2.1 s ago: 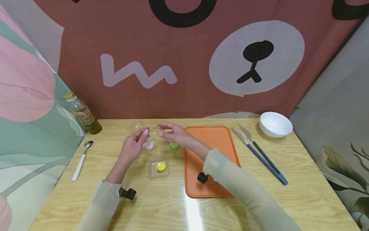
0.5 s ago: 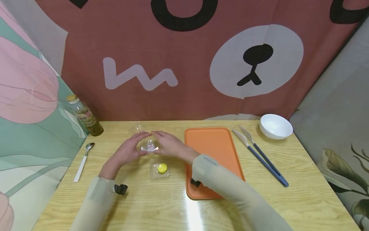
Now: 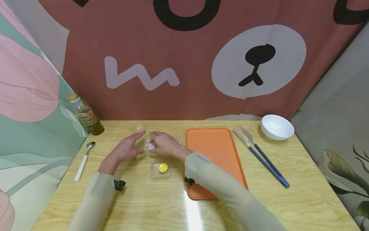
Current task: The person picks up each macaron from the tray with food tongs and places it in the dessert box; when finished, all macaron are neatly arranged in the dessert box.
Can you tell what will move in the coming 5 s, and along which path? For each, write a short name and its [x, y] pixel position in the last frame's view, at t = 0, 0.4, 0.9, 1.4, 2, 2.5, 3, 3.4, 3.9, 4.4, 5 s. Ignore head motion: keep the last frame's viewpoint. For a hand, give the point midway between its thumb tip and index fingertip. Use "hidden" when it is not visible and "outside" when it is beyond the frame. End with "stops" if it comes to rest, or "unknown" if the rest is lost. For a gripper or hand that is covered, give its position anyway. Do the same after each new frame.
left hand: [147, 141] [146, 143] [146, 144] [147, 145] [147, 145] [147, 145] [146, 145] [136, 138] [130, 134] [133, 133] [133, 131]
right hand: [151, 141] [151, 143] [154, 144] [155, 147] [156, 150] [155, 146] [159, 142] [174, 128] [184, 136] [182, 139] [181, 139]

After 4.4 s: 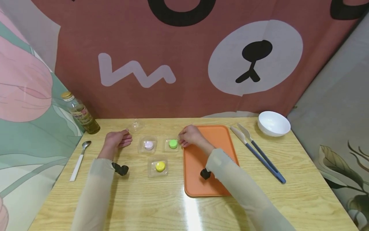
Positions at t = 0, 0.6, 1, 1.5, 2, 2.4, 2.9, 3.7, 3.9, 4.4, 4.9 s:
clear plastic dome lid: [134, 126] [135, 127] [135, 126] [136, 125] [140, 122] [147, 122] [152, 123] [163, 124] [167, 125] [171, 126] [172, 127]
left hand: [129, 132] [130, 130] [130, 129] [131, 128] [135, 125] [140, 124] [145, 124] [156, 125] [160, 125] [164, 126] [167, 126]
right hand: [179, 137] [178, 137] [178, 137] [177, 137] [177, 136] [177, 137] [177, 137] [183, 125] [184, 122] stops

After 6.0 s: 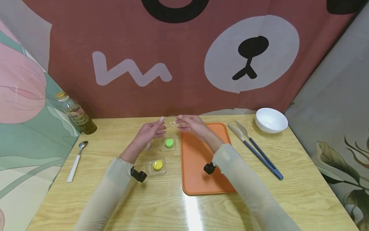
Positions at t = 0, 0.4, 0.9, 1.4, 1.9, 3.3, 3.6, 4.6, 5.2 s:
clear plastic dome lid: [170, 122] [170, 122] [170, 122] [171, 125] [172, 130] [169, 139] [167, 141] stops
left hand: [165, 121] [166, 123] [168, 122] [169, 124] [171, 129] [167, 139] [165, 141] stops
right hand: [179, 117] [177, 118] [176, 118] [174, 123] [176, 128] [173, 138] [171, 141] stops

